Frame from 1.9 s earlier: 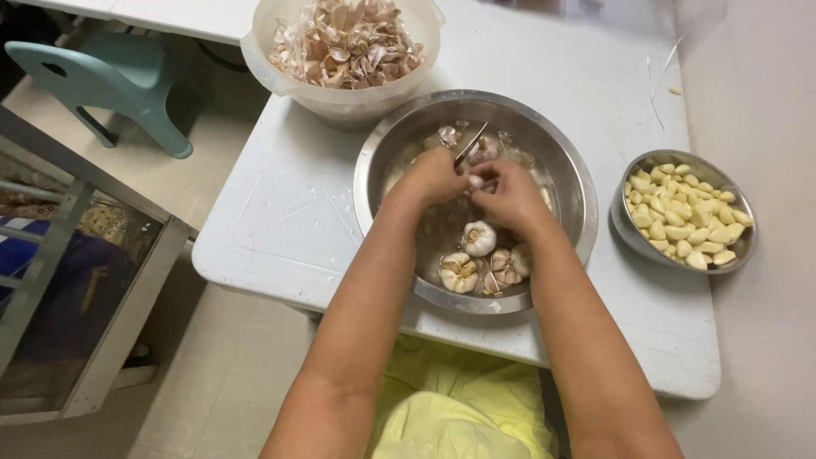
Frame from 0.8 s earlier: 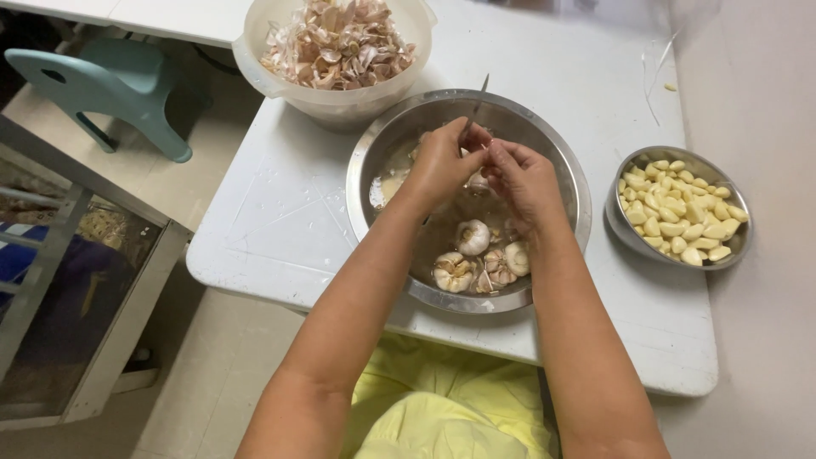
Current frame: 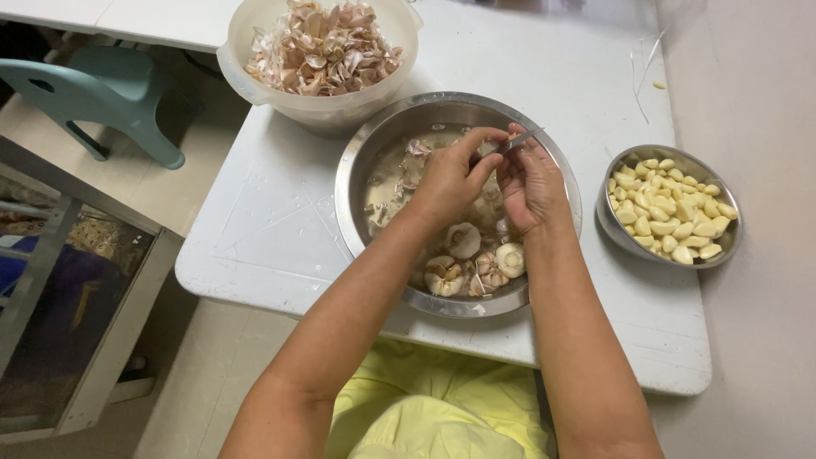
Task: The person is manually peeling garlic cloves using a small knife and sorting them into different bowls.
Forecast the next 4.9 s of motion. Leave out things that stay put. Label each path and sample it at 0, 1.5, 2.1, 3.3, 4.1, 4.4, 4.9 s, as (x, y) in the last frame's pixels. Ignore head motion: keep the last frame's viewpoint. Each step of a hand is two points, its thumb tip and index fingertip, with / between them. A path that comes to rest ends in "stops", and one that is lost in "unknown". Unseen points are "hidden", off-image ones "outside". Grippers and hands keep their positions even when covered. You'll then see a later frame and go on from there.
small knife with dark handle: (491, 153) (495, 150) (469, 173) (482, 150) (475, 172) stops
garlic clove: (509, 143) (508, 141) (502, 133) (506, 132) (516, 133) (518, 132) (522, 133)
left hand: (500, 158)/(510, 134) (507, 162)/(509, 151) (495, 144)/(500, 133) (496, 153)/(507, 136) (498, 144)/(507, 129) (496, 140)/(504, 123) (500, 146)/(507, 122)
right hand: (513, 142)/(515, 127) (513, 142)/(510, 129) (505, 134)/(509, 118) (512, 136)/(519, 116) (518, 137)/(528, 124) (519, 141)/(535, 118) (520, 140)/(540, 117)

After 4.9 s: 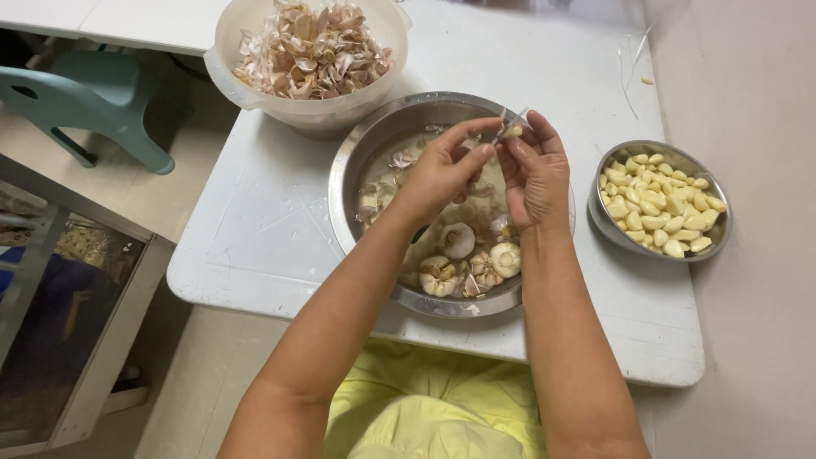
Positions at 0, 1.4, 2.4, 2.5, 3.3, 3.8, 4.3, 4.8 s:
small knife with dark handle: (469, 173) (434, 157) (445, 170) (447, 167) (443, 178) (453, 154) (479, 163) (451, 192)
garlic clove: (513, 131) hidden (685, 324) stops
garlic clove: hidden hidden (476, 155) (481, 156) (487, 156) (488, 158) (492, 166) (496, 152)
left hand: (491, 144)/(497, 120) (448, 128)/(455, 101) (488, 159)/(479, 144) (491, 169)/(479, 147) (483, 146)/(473, 140) (493, 164)/(489, 147) (489, 174)/(479, 165) (474, 139)/(470, 142)
right hand: (510, 138)/(530, 115) (682, 172)/(666, 135) (473, 156)/(478, 141) (484, 153)/(484, 142) (498, 148)/(496, 147) (488, 150)/(488, 138) (489, 165)/(486, 160) (504, 152)/(499, 133)

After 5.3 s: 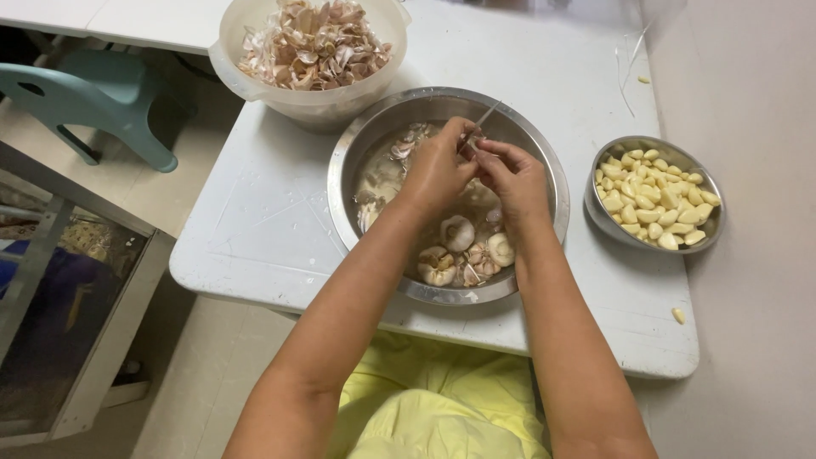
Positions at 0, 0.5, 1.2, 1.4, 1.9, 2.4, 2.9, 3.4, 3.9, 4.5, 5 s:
small knife with dark handle: (462, 143) (480, 158) (483, 155) (480, 153) (460, 175) (444, 153) (472, 176) (465, 183) stops
garlic clove: (476, 148) (503, 141) (503, 139) (498, 140) (498, 145) (504, 146) (512, 133) stops
left hand: (482, 165)/(480, 133) (493, 157)/(499, 126) (496, 158)/(501, 142) (493, 154)/(498, 144) (492, 145)/(495, 138) (460, 112)/(463, 101) (501, 153)/(509, 125) (491, 145)/(504, 126) (499, 153)/(507, 122) (489, 143)/(503, 123) (492, 145)/(504, 125)
right hand: (475, 152)/(478, 138) (509, 140)/(510, 129) (502, 145)/(505, 132) (497, 145)/(501, 133) (514, 138)/(507, 133) (509, 153)/(509, 135) (515, 141)/(520, 124) (520, 139)/(519, 124) (516, 137)/(518, 124) (522, 136)/(519, 123) (503, 135)/(517, 118)

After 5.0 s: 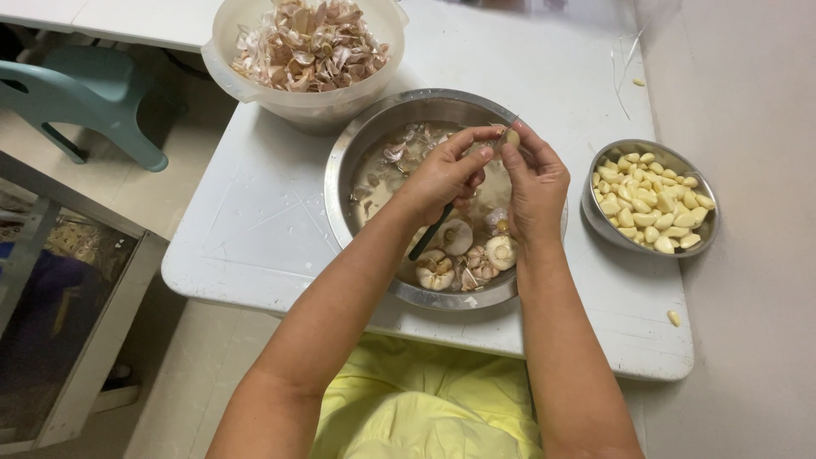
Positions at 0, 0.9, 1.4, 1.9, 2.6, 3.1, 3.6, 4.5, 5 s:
small knife with dark handle: (462, 191) (439, 183) (435, 163) (422, 168) (435, 149) (440, 139) (447, 141) (471, 155) (475, 153)
garlic clove: (673, 319) (673, 319) (679, 322) (639, 176) hidden hidden hidden hidden hidden
garlic clove: (513, 138) (627, 139) hidden hidden hidden hidden hidden hidden hidden
garlic clove: hidden hidden hidden hidden (460, 146) (460, 156) (462, 151) (495, 134) (492, 137)
left hand: (490, 149)/(502, 129) (461, 132)/(466, 115) (448, 135)/(447, 126) (431, 129)/(438, 117) (466, 148)/(456, 145) (460, 137)/(447, 149) (461, 139)/(453, 142) (483, 156)/(491, 124) (489, 155)/(490, 136)
right hand: (501, 139)/(515, 122) (626, 146)/(638, 126) (677, 318)/(661, 307) (615, 162)/(622, 141) (458, 158)/(460, 137) (457, 149)/(462, 134) (458, 152)/(462, 132) (498, 140)/(497, 124) (494, 140)/(491, 125)

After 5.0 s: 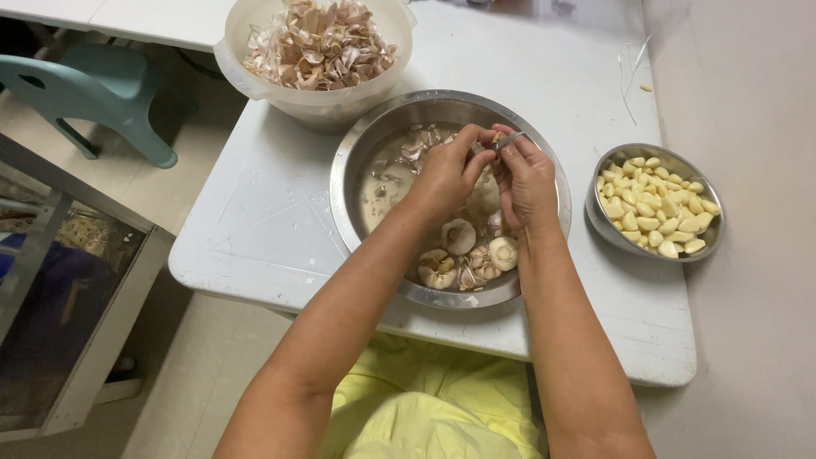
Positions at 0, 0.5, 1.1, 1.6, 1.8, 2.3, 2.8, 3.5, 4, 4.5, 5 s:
small knife with dark handle: (482, 153) (470, 155) (458, 168) (424, 160) (438, 160) (485, 158) (484, 157) (460, 160) (439, 188) (441, 171) (447, 182)
garlic clove: (500, 138) (492, 132) (490, 149) (494, 146) (500, 144) (506, 139) (503, 142) (496, 134) (486, 140) (477, 144) (494, 132)
left hand: (496, 155)/(497, 136) (487, 137)/(487, 137) (476, 136)/(476, 141) (438, 143)/(433, 148) (435, 170)/(433, 173) (490, 161)/(505, 132) (495, 157)/(508, 140) (478, 134)/(490, 119) (486, 132)/(488, 125) (474, 135)/(475, 129) (491, 123)/(493, 128)
right hand: (502, 141)/(499, 126) (490, 141)/(491, 121) (510, 137)/(498, 132) (505, 147)/(502, 130) (512, 143)/(507, 131) (517, 139)/(510, 127) (511, 143)/(504, 132) (501, 146)/(497, 129) (492, 142)/(494, 134) (482, 146)/(488, 132) (472, 178)/(466, 166)

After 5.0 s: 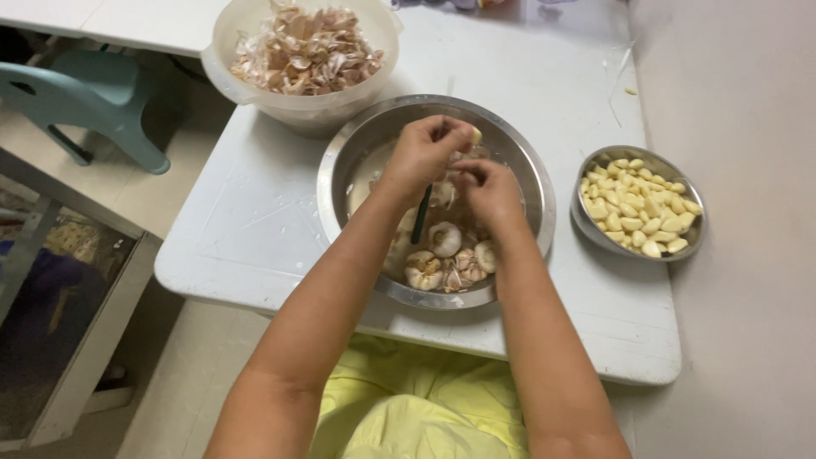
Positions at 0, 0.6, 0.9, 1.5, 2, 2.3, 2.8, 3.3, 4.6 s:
small knife with dark handle: (430, 185) (534, 126) (453, 163) (437, 192) (441, 192) (448, 185) (439, 192) stops
left hand: (470, 127)/(473, 131) (562, 133)/(563, 128) (477, 153)/(477, 127) (470, 157)/(484, 133) (472, 162)/(484, 130) (474, 161)/(489, 133) (462, 147)/(473, 125) (468, 155)/(480, 127) (462, 147)/(474, 127)
right hand: (456, 181)/(449, 169) (479, 161)/(477, 150) (494, 144)/(499, 125) (489, 142)/(495, 127) (498, 138)/(496, 126) (502, 141)/(498, 131) (493, 141)/(492, 127) (484, 143)/(489, 124) (491, 143)/(492, 128)

